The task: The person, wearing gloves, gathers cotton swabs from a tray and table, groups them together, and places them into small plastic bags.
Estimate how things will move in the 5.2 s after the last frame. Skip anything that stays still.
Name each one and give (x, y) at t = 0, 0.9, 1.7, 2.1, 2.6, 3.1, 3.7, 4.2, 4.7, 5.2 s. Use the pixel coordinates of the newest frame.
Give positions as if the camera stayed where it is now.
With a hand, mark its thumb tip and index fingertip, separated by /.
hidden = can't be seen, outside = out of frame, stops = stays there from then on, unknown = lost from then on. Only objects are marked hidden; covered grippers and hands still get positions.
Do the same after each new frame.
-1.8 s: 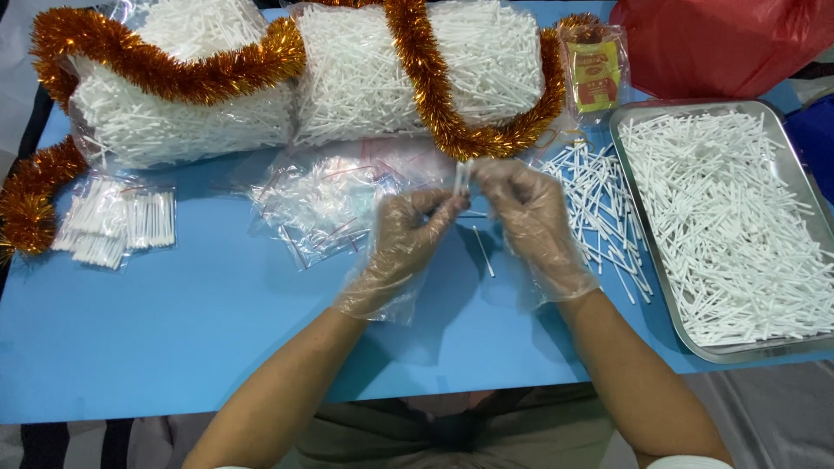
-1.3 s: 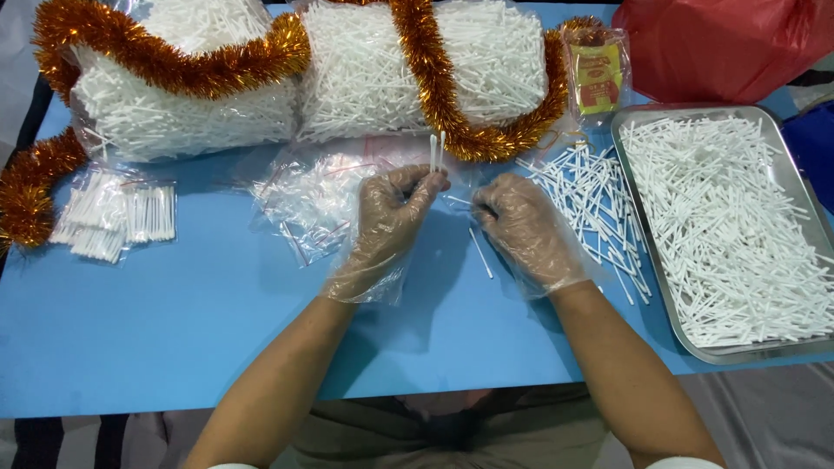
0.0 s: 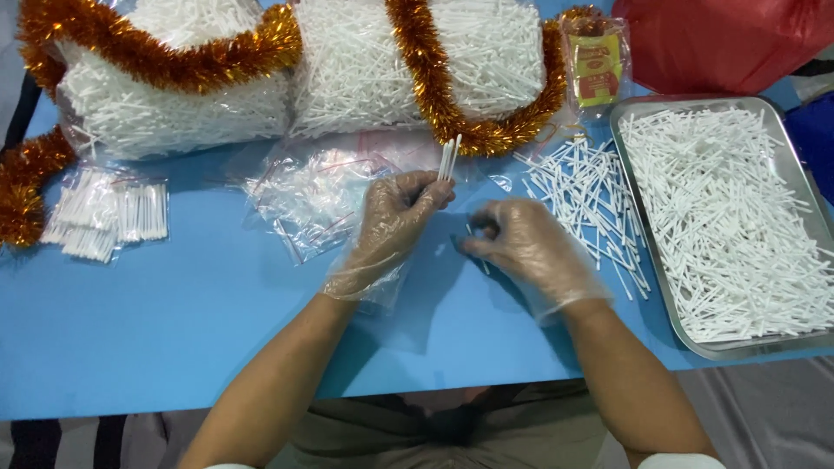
bunch of white cotton swabs: (447, 164) (458, 171) (474, 183) (474, 182) (473, 185) (472, 182) (476, 200) (440, 243) stops
left hand: (451, 179)/(450, 180) (461, 185)/(462, 185) (473, 202)/(476, 199) (473, 195)/(478, 194) (477, 202)/(479, 202) (472, 196)/(480, 201) (483, 207)/(488, 222) (414, 233)/(409, 240) (406, 216)/(402, 220) (420, 240)/(408, 241)
right hand: (458, 248)/(472, 229) (485, 178)/(479, 168) (477, 174)/(479, 183) (467, 176)/(473, 195) (457, 187)/(465, 204) (475, 179)/(480, 195) (457, 190)/(466, 210) (430, 246)/(437, 258) (432, 240)/(440, 249) (446, 243)/(449, 247)

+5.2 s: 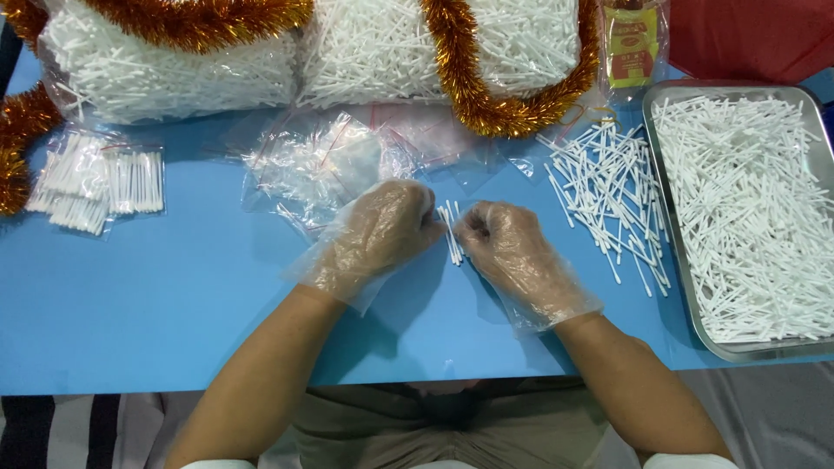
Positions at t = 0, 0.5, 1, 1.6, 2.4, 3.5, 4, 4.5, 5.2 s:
bunch of white cotton swabs: hidden hidden hidden hidden (631, 160) (616, 155) (599, 173) (592, 205) (566, 193)
left hand: (433, 224)/(420, 224) (427, 196)/(419, 199) (497, 220)/(491, 219) (524, 218)/(522, 214) (606, 174)/(604, 153) (622, 158)/(619, 147) (625, 157)/(627, 164) (616, 207)/(611, 218) (579, 214)/(575, 200)
right hand: (462, 229)/(464, 232) (452, 230)/(451, 226) (592, 203)/(606, 209) (593, 186)/(592, 194) (633, 169)/(634, 168) (610, 188)/(605, 187) (630, 189)/(610, 171) (634, 179)/(623, 157) (582, 196)/(572, 198)

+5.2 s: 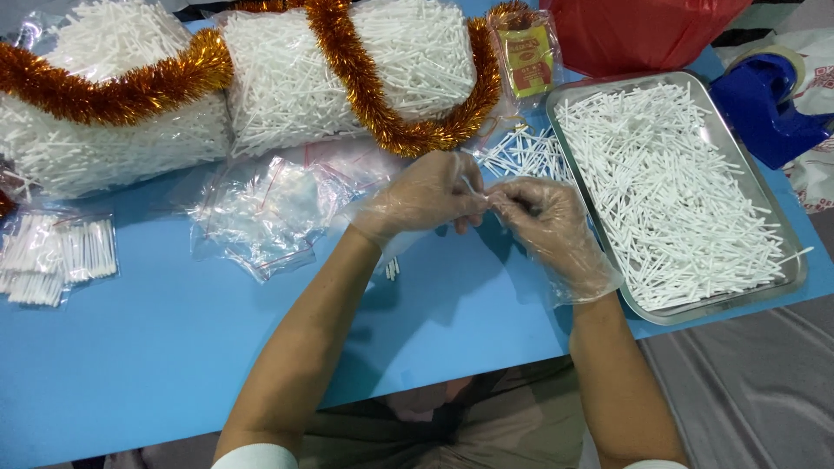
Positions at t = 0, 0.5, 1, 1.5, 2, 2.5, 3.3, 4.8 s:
bunch of white cotton swabs: (474, 193) (461, 207) (438, 157) (383, 161) (400, 176) (371, 163) (406, 194) (385, 168)
left hand: (487, 209)/(487, 198) (471, 228)/(476, 202) (462, 178)/(471, 179) (395, 164)/(412, 172) (406, 190)/(416, 199) (384, 160)/(401, 170) (419, 202)/(429, 212) (390, 172)/(403, 176)
right hand: (486, 193)/(480, 196) (457, 230)/(457, 255) (446, 189)/(441, 206) (416, 168)/(412, 170) (410, 152)/(410, 154) (412, 162)/(420, 163) (407, 163)/(404, 160) (384, 200)/(386, 198)

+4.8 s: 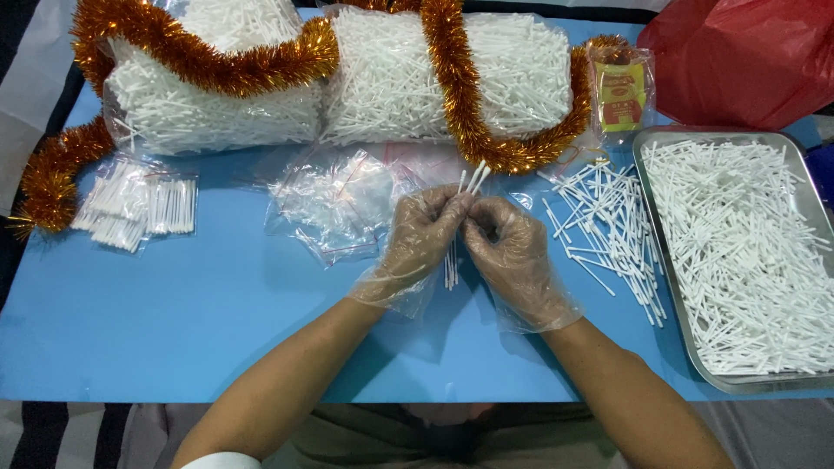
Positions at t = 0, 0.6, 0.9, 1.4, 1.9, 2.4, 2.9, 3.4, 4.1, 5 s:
bunch of white cotton swabs: (472, 186) (471, 206) (453, 171) (460, 183) (467, 197) (455, 261) stops
left hand: (473, 191)/(482, 196) (464, 209)/(473, 206) (455, 181)/(469, 185) (462, 181)/(475, 183) (467, 200)/(473, 209) (431, 253)/(413, 253) (440, 251)/(432, 248) (530, 262)/(525, 263) (541, 258)/(534, 255) (544, 194)/(544, 204)
right hand: (462, 216)/(464, 215) (495, 200)/(488, 204) (493, 189)/(485, 196) (460, 207)/(454, 215) (463, 218)/(460, 235) (471, 272)/(487, 295) (468, 272)/(480, 276) (581, 253)/(594, 260) (567, 242)/(574, 256) (528, 211)/(524, 231)

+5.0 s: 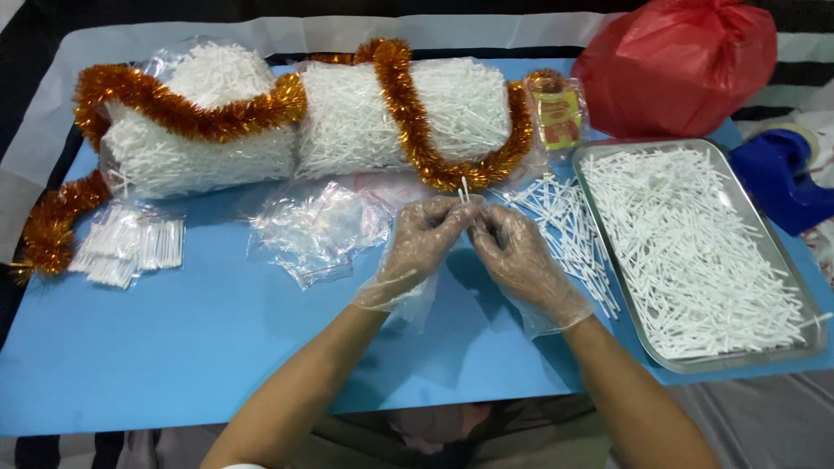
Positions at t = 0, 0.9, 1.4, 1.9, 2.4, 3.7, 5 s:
bunch of white cotton swabs: (465, 201) (404, 205) (408, 208) (417, 212) (420, 212) (446, 230) (435, 208)
left hand: (480, 202)/(484, 211) (405, 194)/(406, 220) (421, 201)/(422, 222) (424, 219)/(421, 236) (426, 216)/(430, 235) (442, 233)/(443, 242) (431, 214)/(444, 222)
right hand: (471, 218)/(470, 236) (417, 245)/(424, 239) (419, 248)/(429, 241) (519, 199)/(523, 195) (518, 210)/(527, 199) (441, 242)/(444, 255) (472, 204)/(466, 192)

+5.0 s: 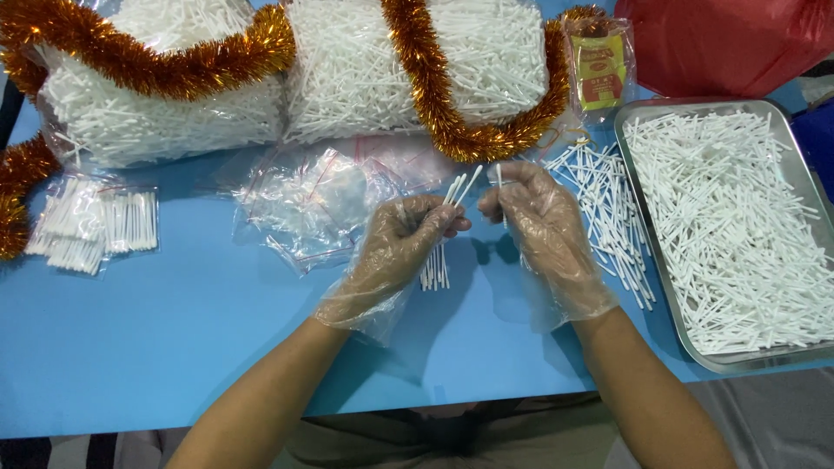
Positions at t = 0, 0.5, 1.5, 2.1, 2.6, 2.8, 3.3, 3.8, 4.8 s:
bunch of white cotton swabs: (457, 194) (467, 199) (467, 204) (467, 231) (464, 234) (451, 210) (449, 203) (460, 209) (456, 254)
left hand: (453, 203)/(466, 209) (462, 209)/(469, 215) (479, 204)/(484, 227) (478, 225)/(485, 233) (479, 233)/(485, 230) (469, 210)/(477, 204) (461, 208)/(474, 196) (445, 205)/(450, 204) (417, 251)/(403, 259)
right hand: (501, 189)/(493, 171) (483, 193)/(477, 171) (464, 197)/(461, 210) (469, 202)/(456, 170) (471, 205)/(455, 186) (475, 197)/(466, 180) (439, 217)/(441, 247) (459, 214)/(462, 244) (467, 254)/(477, 276)

